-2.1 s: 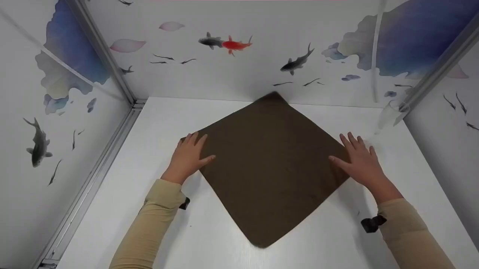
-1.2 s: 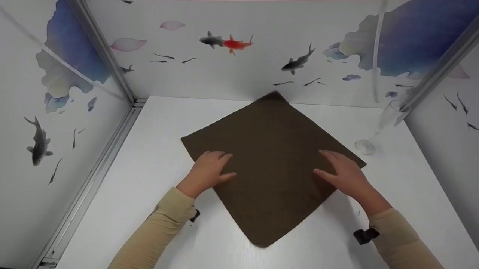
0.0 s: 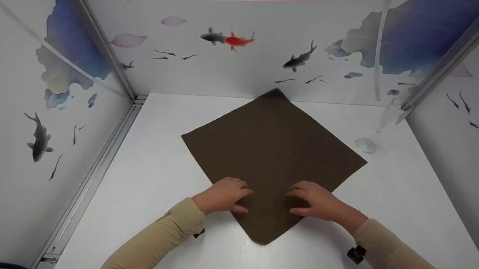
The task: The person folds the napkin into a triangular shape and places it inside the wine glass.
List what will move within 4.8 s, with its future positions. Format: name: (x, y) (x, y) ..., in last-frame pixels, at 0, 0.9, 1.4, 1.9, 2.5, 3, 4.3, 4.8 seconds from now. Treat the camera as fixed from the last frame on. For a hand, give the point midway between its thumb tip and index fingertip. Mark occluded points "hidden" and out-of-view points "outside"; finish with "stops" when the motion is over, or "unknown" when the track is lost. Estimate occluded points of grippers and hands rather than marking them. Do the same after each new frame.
left hand: (253, 203) (247, 216) (247, 216) (246, 217) (247, 211) (247, 207) (252, 195) (252, 191)
right hand: (291, 204) (291, 224) (291, 223) (289, 221) (290, 219) (289, 224) (294, 205) (297, 197)

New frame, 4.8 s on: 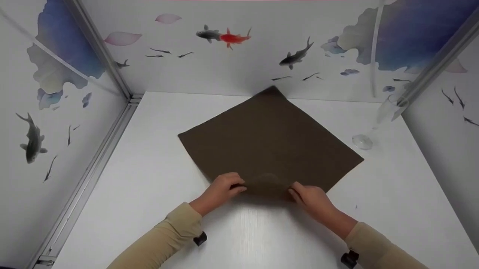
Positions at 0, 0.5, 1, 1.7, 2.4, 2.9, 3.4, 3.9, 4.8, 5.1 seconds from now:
left hand: (250, 189) (252, 181) (253, 181) (253, 181) (252, 181) (252, 170) (243, 157) (222, 153) (208, 150) (203, 149)
right hand: (295, 194) (298, 185) (301, 183) (300, 184) (298, 182) (294, 168) (292, 147) (289, 128) (284, 106) (284, 103)

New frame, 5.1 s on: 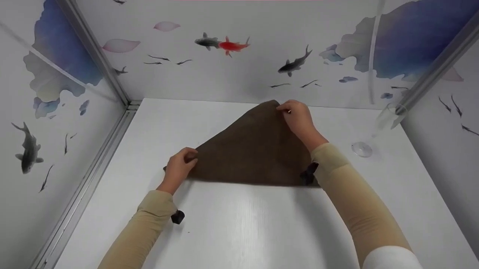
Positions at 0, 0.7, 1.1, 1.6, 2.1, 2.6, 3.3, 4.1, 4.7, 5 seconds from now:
left hand: (202, 157) (196, 154) (197, 150) (197, 147) (198, 149) (198, 149) (199, 149) (199, 149) (211, 148) (220, 148)
right hand: (283, 111) (281, 110) (277, 109) (271, 109) (266, 114) (265, 117) (270, 119) (279, 127) (283, 130) (283, 137)

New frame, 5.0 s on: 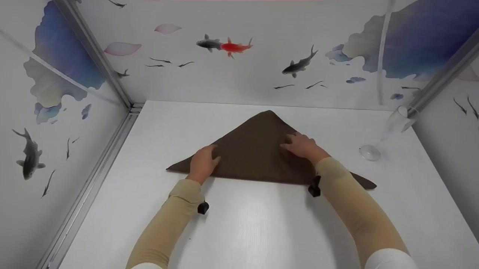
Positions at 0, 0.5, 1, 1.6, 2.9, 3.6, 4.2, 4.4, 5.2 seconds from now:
left hand: (222, 153) (233, 156) (241, 161) (242, 167) (234, 172) stops
right hand: (287, 141) (286, 149) (284, 159) (287, 168) (299, 175) (302, 175) (319, 177) (325, 177) (309, 174)

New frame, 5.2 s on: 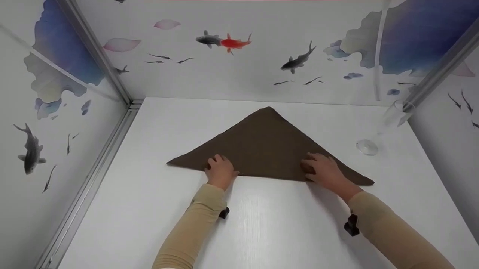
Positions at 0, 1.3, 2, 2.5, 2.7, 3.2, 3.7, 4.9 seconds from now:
brown cloth napkin: (266, 149) (262, 144) (263, 141) (262, 140) (264, 141) stops
left hand: (234, 165) (229, 153) (228, 146) (234, 148) (240, 150) (252, 151) (254, 155) (251, 147)
right hand: (308, 168) (283, 167) (279, 164) (280, 164) (283, 165) (291, 168) (295, 168) (287, 168)

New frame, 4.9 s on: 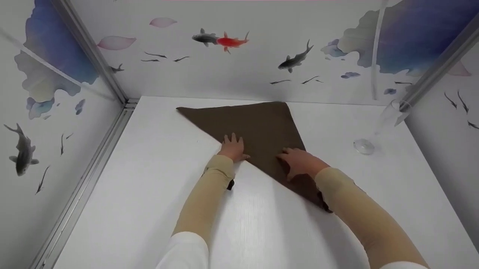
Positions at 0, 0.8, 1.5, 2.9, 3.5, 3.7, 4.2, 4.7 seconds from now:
left hand: (248, 147) (246, 144) (243, 145) (252, 146) (275, 173) (277, 176) (268, 182) (264, 179)
right hand: (284, 168) (278, 167) (272, 168) (275, 161) (283, 151) (286, 150) stops

